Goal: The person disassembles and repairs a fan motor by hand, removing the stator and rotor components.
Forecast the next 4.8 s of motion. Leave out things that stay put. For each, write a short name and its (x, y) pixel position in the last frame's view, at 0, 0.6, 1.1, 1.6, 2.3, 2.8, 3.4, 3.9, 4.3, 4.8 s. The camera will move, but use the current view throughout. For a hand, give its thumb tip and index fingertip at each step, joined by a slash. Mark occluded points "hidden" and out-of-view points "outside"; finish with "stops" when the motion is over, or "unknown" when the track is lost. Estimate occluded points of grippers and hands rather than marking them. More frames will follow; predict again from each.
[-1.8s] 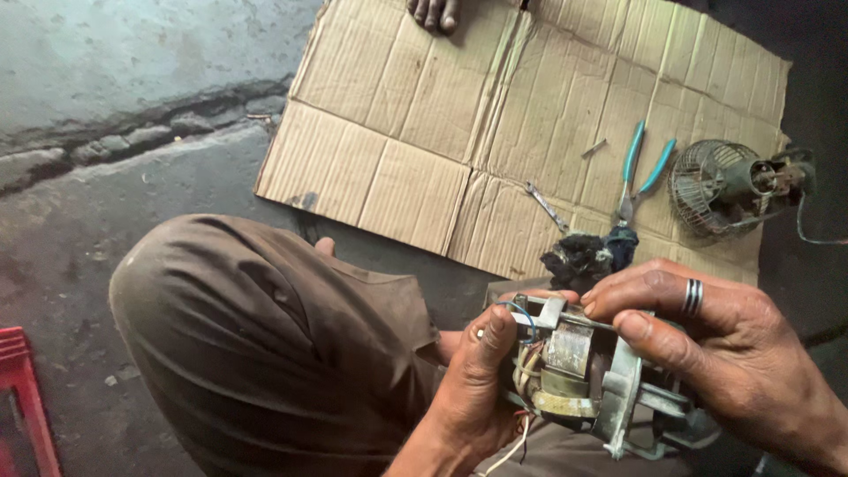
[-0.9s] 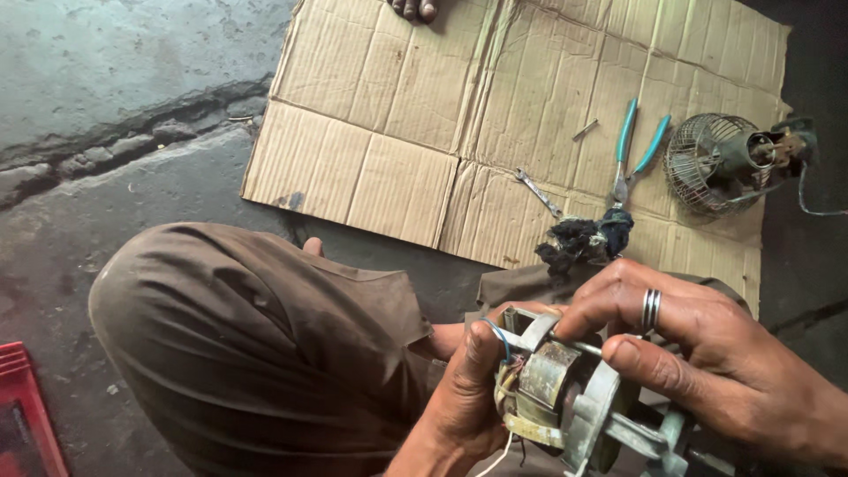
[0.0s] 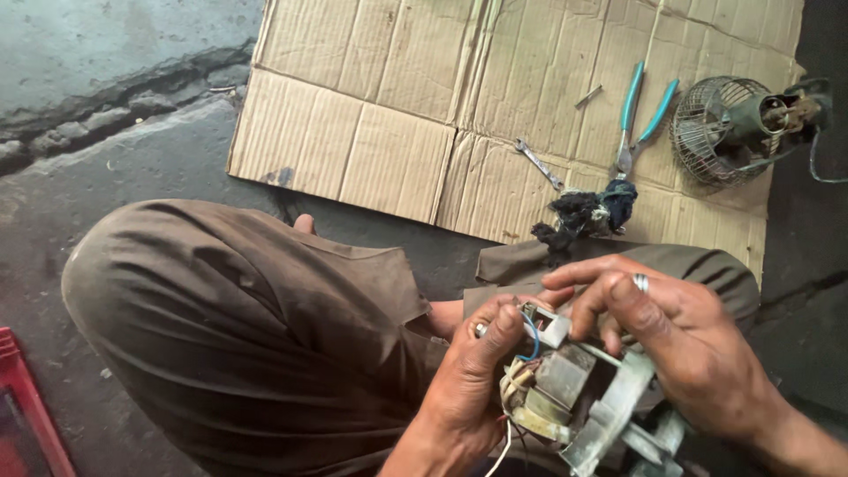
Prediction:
metal fan motor with loose wires: (591, 397) (566, 356) (604, 338) (623, 366) (644, 347) (642, 339) (612, 336) (584, 319) (585, 290) (587, 292)
left hand: (506, 307)/(543, 307) (478, 283)/(526, 273) (550, 366)/(542, 283) (608, 417)/(576, 303) (634, 396)/(598, 286) (616, 375)/(577, 266) (566, 356)/(561, 261) (525, 297)/(549, 264) (521, 264)/(559, 266) (510, 272)/(532, 251)
right hand: (615, 281)/(577, 319) (571, 450)/(618, 284) (607, 409)/(631, 272) (619, 442)/(633, 295) (680, 433)/(665, 261) (682, 442)/(683, 239) (685, 427)/(699, 300) (678, 366)/(647, 259) (639, 308)/(615, 210) (668, 309)/(645, 209)

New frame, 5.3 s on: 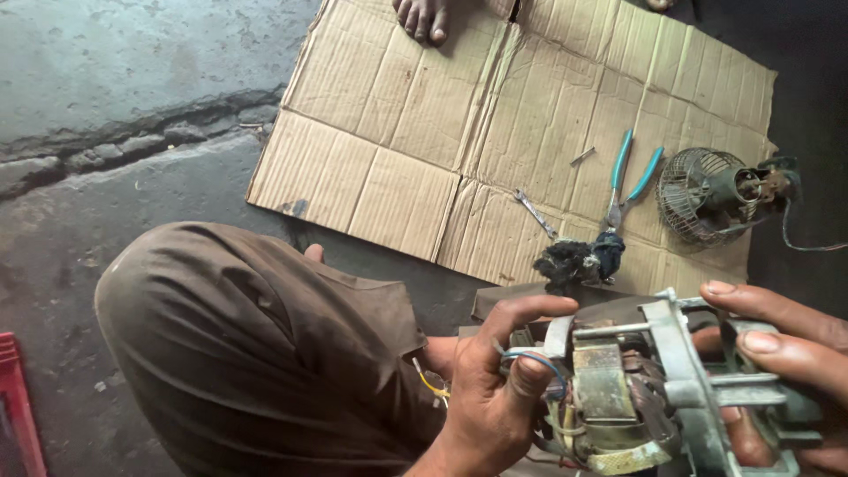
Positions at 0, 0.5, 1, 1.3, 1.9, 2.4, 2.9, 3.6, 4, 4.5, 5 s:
metal fan motor with loose wires: (649, 395) (665, 389) (677, 377) (674, 358) (680, 375) (689, 381) (690, 379) (689, 374) (680, 375) (547, 328) (501, 325)
left hand: (541, 364)/(566, 308) (548, 364)/(576, 315) (546, 354)/(580, 300) (540, 325)/(572, 286) (556, 328)/(573, 302) (582, 329)/(597, 313) (586, 331)/(602, 310) (577, 323)/(594, 300) (572, 325)/(586, 308) (482, 261)/(501, 271) (456, 264)/(487, 275)
right hand: (714, 394)/(740, 329) (744, 382)/(773, 315) (768, 340)/(779, 272) (731, 307)/(700, 274) (723, 459)/(741, 326) (684, 394)/(736, 331) (705, 379)/(729, 325) (747, 458)/(738, 325) (712, 459)/(723, 325) (554, 378)/(568, 289) (549, 430)/(546, 277)

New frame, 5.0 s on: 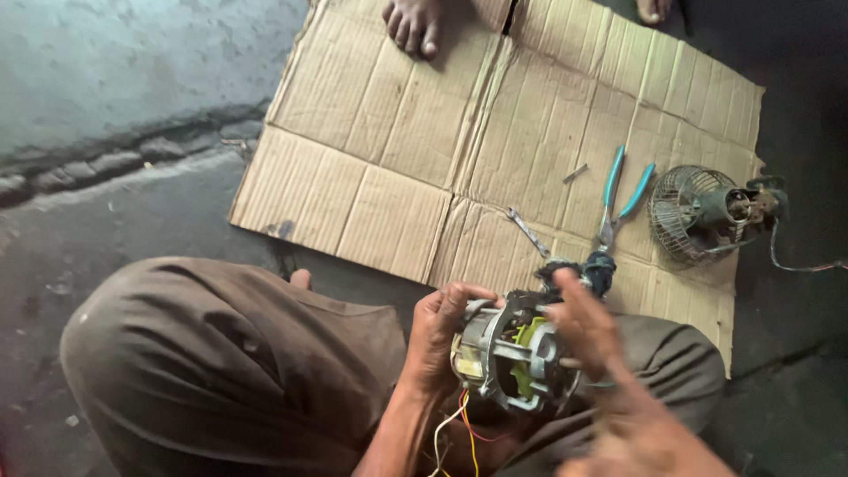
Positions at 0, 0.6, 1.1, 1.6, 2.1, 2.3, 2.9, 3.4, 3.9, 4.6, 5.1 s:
metal fan motor with loose wires: (504, 352) (549, 384) (544, 366) (545, 364) (545, 365) (548, 362) (577, 362) (556, 374) (555, 371) (572, 378) (577, 377)
left hand: (458, 288)/(488, 298) (520, 308)/(529, 317) (494, 307)/(518, 315) (496, 309)/(525, 315) (499, 311)/(525, 313) (503, 311)/(527, 315) (569, 387)/(545, 319) (550, 408)/(515, 322) (577, 409)/(536, 323) (584, 422)/(543, 329) (593, 424)/(536, 318)
right hand: outside/(561, 314) (579, 351)/(585, 344) (541, 414)/(590, 332) (545, 404)/(574, 342) (545, 403)/(575, 340) (549, 397)/(578, 336) (594, 404)/(608, 339) (561, 423)/(581, 352) (562, 421)/(578, 352) (598, 378)/(608, 362) (599, 379)/(610, 364)

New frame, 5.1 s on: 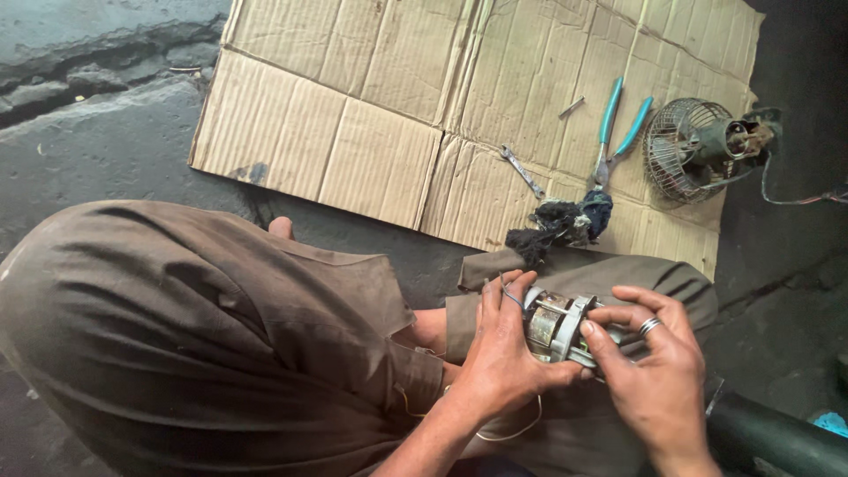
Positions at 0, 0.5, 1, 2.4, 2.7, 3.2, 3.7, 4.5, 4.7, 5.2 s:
metal fan motor with loose wires: (566, 330) (562, 329) (559, 332) (554, 329) (554, 327) (555, 327) (548, 335) (547, 346) (534, 337) (532, 331)
left hand: (581, 375)/(523, 272) (586, 374)/(496, 265) (607, 386)/(484, 289) (566, 361)/(493, 276) (568, 363)/(494, 273) (565, 365)/(494, 270) (549, 384)/(495, 270) (541, 386)/(508, 281) (535, 371)/(495, 274) (542, 343)/(501, 272)
right hand: (588, 331)/(599, 315) (555, 393)/(599, 297) (571, 393)/(595, 304) (601, 325)/(604, 306) (589, 322)/(600, 314) (601, 328)/(611, 305) (588, 330)/(580, 316) (571, 313)/(533, 294) (551, 293)/(505, 286) (577, 268)/(518, 277)

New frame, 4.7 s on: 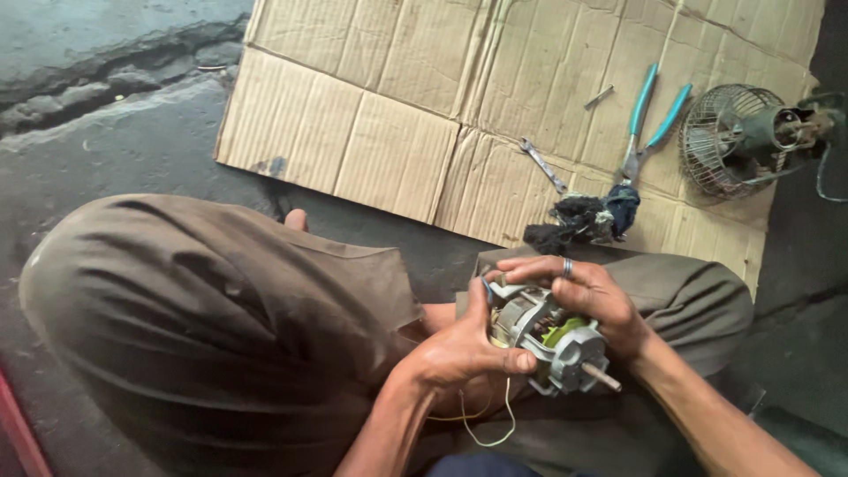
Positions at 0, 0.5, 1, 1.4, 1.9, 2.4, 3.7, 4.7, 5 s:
metal fan motor with loose wires: (541, 334) (540, 328) (551, 311) (633, 302) (649, 313) (646, 319) (569, 344) (577, 347) (576, 360)
left hand: (537, 367)/(507, 270) (546, 339)/(512, 267) (564, 309)/(503, 270) (533, 289)/(551, 287) (526, 303)/(560, 293) (529, 307)/(560, 301) (515, 291)/(540, 266) (517, 275)/(533, 276) (534, 282)/(549, 284)
right hand: (558, 289)/(514, 282) (586, 264)/(529, 273) (543, 375)/(611, 249) (677, 302)/(663, 248) (707, 322)/(700, 246) (702, 333)/(692, 248) (559, 376)/(635, 298) (590, 423)/(645, 314) (603, 430)/(616, 313)

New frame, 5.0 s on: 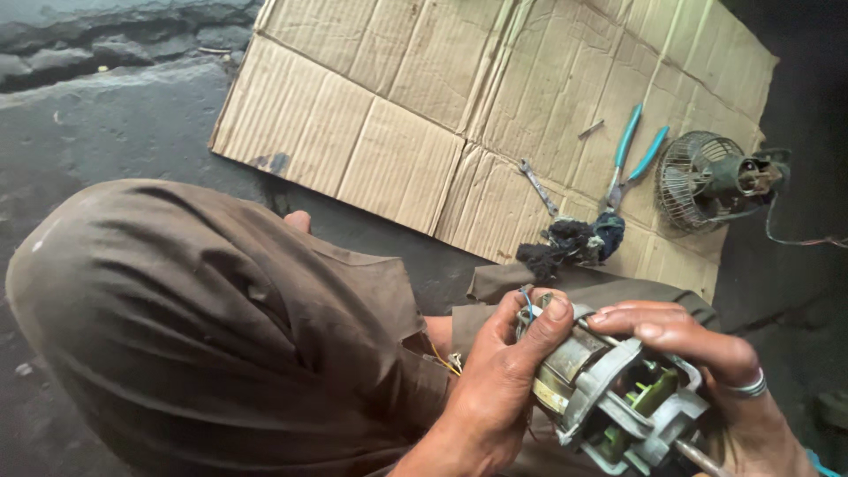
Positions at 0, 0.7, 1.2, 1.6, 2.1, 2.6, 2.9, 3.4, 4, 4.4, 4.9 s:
metal fan motor with loose wires: (604, 384) (607, 403) (603, 407) (552, 365) (546, 359) (544, 357) (539, 357) (546, 344) (554, 338) (557, 351) (548, 371)
left hand: (559, 304)/(562, 305) (553, 316)/(560, 321) (558, 322)/(531, 337) (532, 309)/(524, 303) (533, 307)/(519, 298) (525, 301)/(519, 299) (517, 301)/(512, 297) (512, 295)/(516, 294) (510, 306)/(508, 292) (519, 303)/(525, 295) (502, 294)/(529, 311)
right hand: (641, 457)/(655, 341) (633, 399)/(650, 344) (640, 395)/(649, 351) (710, 367)/(715, 318) (583, 360)/(592, 340) (582, 358)/(601, 343) (588, 367)/(590, 329) (543, 396)/(593, 320) (588, 351)/(598, 299) (589, 386)/(599, 320) (583, 416)/(589, 344)

